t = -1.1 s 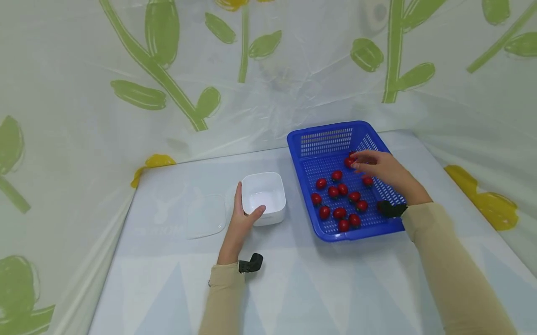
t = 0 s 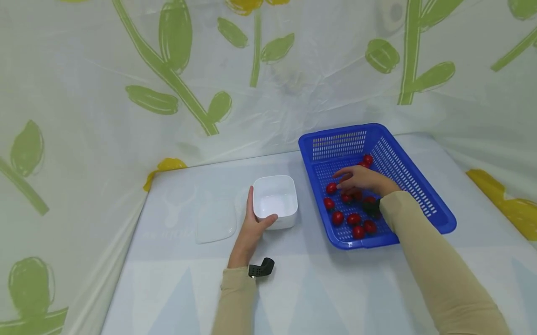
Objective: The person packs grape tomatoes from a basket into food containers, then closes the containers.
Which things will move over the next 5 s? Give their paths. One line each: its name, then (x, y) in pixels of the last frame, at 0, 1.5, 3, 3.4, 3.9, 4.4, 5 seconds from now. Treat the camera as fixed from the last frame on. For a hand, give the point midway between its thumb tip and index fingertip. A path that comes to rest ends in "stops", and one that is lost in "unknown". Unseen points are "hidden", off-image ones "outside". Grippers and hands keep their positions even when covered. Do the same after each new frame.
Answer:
red grape tomato: (331, 188) (335, 169) (301, 182) (286, 186) (271, 200) (263, 209) (262, 214)
left hand: (261, 202) (261, 201) (253, 202) stops
right hand: (335, 184) (332, 171) (299, 182) (284, 185) (267, 201) (260, 211) (258, 213)

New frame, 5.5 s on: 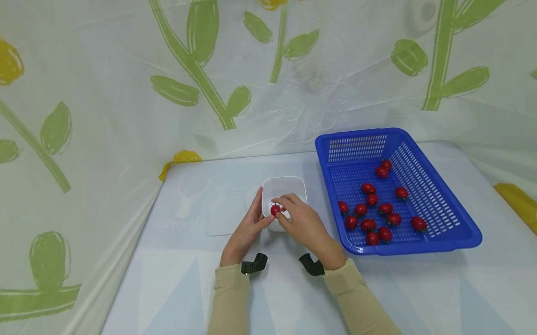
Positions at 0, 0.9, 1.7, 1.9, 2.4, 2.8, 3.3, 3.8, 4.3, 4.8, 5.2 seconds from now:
red grape tomato: (368, 188) (368, 188) (368, 188) (368, 188) (368, 188) (368, 188) (368, 188) (367, 189) (364, 185) (361, 179) (356, 172)
right hand: (272, 208) (278, 206) (313, 186) (319, 183) (338, 176) (353, 176) (368, 183) (368, 188) (364, 187) (362, 181) (356, 173)

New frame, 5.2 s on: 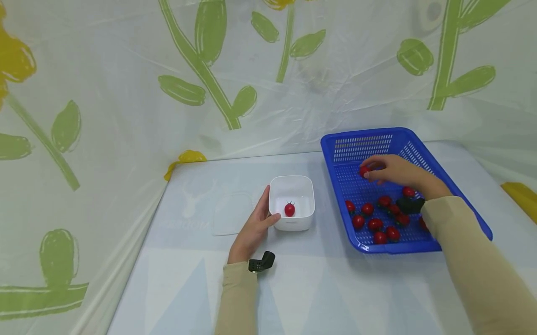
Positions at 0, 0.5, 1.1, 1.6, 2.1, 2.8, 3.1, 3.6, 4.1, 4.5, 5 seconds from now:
red grape tomato: (364, 170) (358, 164) (340, 172) (328, 179) (325, 183) (295, 194) (291, 199) (286, 205) (285, 205) (286, 208) (288, 212)
right hand: (363, 172) (355, 165) (338, 171) (327, 177) (321, 182) (290, 195) (285, 201) (282, 207) stops

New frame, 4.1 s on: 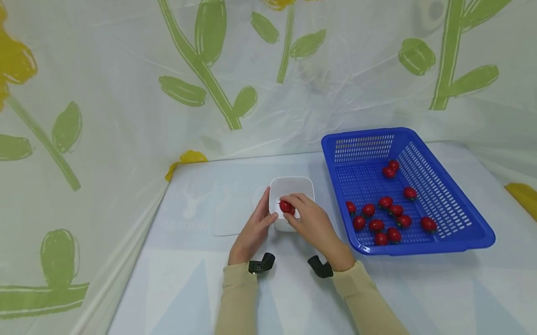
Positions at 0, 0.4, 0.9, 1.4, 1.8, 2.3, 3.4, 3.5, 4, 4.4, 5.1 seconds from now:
red grape tomato: (285, 206) (287, 209) (288, 213) (290, 218) stops
right hand: (281, 208) (281, 209) (280, 206) (291, 199) (300, 200) (318, 192) (360, 165) (359, 164) (370, 161) (386, 161) (391, 166)

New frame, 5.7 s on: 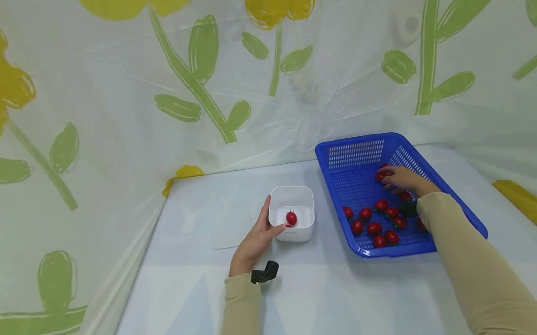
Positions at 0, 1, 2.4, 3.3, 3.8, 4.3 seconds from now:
red grape tomato: (380, 176) (372, 184) (355, 187) (346, 182) (343, 181) (325, 188)
right hand: (381, 178) (368, 188) (349, 190) (342, 178) (340, 179) (320, 187)

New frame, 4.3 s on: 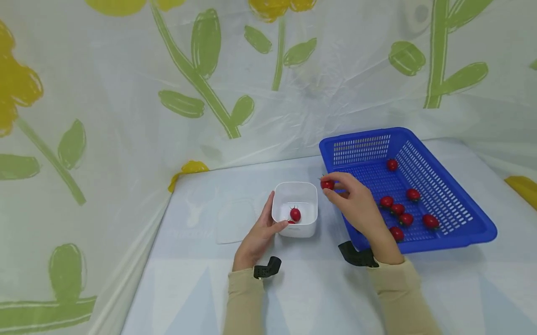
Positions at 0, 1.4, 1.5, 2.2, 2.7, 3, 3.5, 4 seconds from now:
red grape tomato: (327, 184) (304, 210) (305, 211) (307, 215) stops
right hand: (323, 184) (298, 211) (298, 209) (299, 192) (302, 193) (317, 188) (323, 179) (343, 171)

